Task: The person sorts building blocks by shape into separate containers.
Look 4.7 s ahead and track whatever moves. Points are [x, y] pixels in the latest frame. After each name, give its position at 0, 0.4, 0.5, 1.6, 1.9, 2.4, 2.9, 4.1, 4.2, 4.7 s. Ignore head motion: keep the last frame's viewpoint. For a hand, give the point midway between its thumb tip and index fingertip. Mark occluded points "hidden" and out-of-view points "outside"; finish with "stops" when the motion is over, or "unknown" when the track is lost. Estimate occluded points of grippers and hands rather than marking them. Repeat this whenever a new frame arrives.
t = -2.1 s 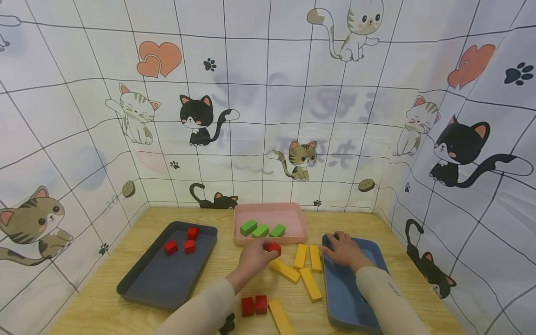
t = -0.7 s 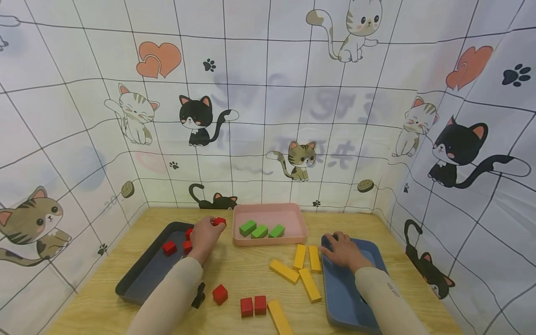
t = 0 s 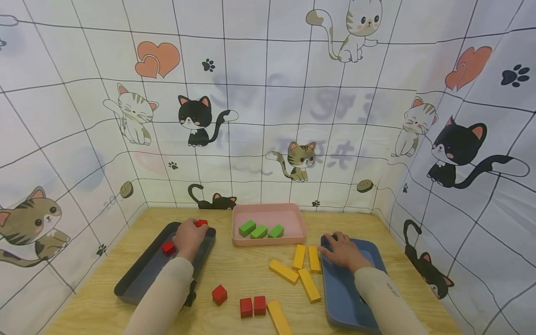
red cube block: [201, 224] [198, 227] [204, 237] hidden hidden [200, 239] stops
left hand: [203, 225] [202, 228] [202, 228] [221, 224] [229, 227] [243, 238] [249, 259] [251, 299] [251, 301] [248, 307]

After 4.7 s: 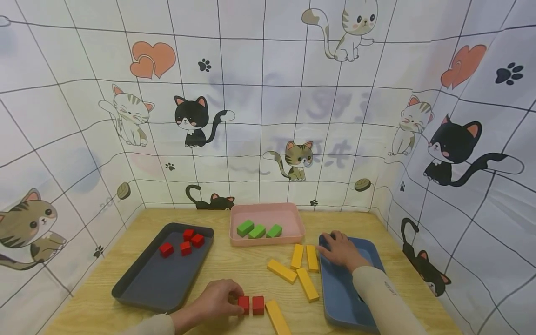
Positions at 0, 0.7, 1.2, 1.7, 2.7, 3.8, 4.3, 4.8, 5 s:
red cube block: [244, 304] [239, 285] [231, 266] [215, 250] [176, 242] [166, 249] [162, 255] [158, 260] [158, 260]
left hand: [246, 307] [244, 289] [236, 268] [217, 251] [179, 244] [172, 249] [182, 248] [199, 248] [207, 248]

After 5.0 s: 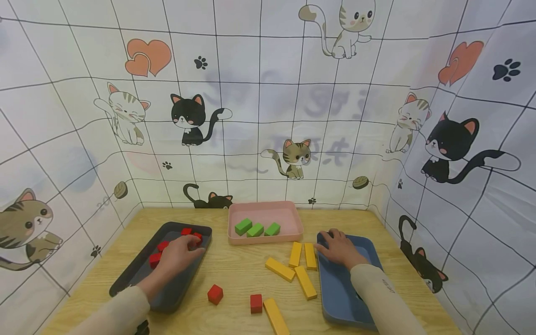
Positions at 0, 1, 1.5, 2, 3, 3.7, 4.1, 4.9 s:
red cube block: [255, 303] [255, 303] [255, 303] [255, 303] [256, 301] [254, 298] [253, 293] [245, 277]
left hand: [204, 247] [243, 270] [253, 284] [256, 297] [257, 304] [256, 301] [255, 296] [248, 280]

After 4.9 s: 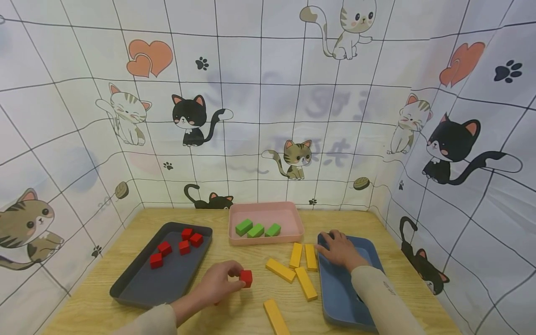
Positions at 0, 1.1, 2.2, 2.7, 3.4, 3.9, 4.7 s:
red cube block: [245, 277] [224, 255] [190, 241] [173, 244] [169, 257] stops
left hand: [249, 281] [226, 257] [189, 244] [173, 246] [176, 247] [189, 247] [213, 257]

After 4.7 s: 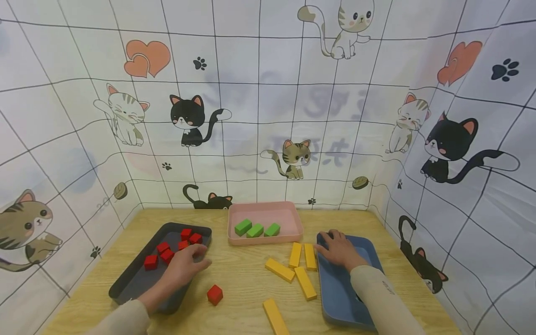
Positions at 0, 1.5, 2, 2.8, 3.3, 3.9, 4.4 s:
red cube block: [214, 294] [215, 294] [218, 294] [215, 272] [199, 251] [181, 242] [179, 246]
left hand: [212, 257] [224, 291] [224, 298] [221, 274] [204, 253] [184, 243] [184, 248]

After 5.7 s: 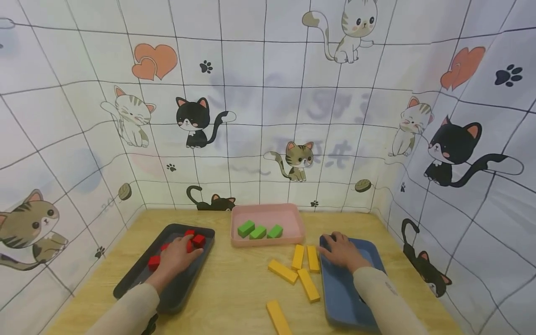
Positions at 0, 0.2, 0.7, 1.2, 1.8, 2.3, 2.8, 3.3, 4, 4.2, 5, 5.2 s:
left hand: [200, 243] [202, 242] [206, 234] [209, 234] [212, 232] stops
right hand: [324, 242] [325, 242] [324, 242] [324, 242] [324, 243] [324, 243] [320, 242] [310, 243] [292, 261] [286, 278] [282, 320] [281, 318]

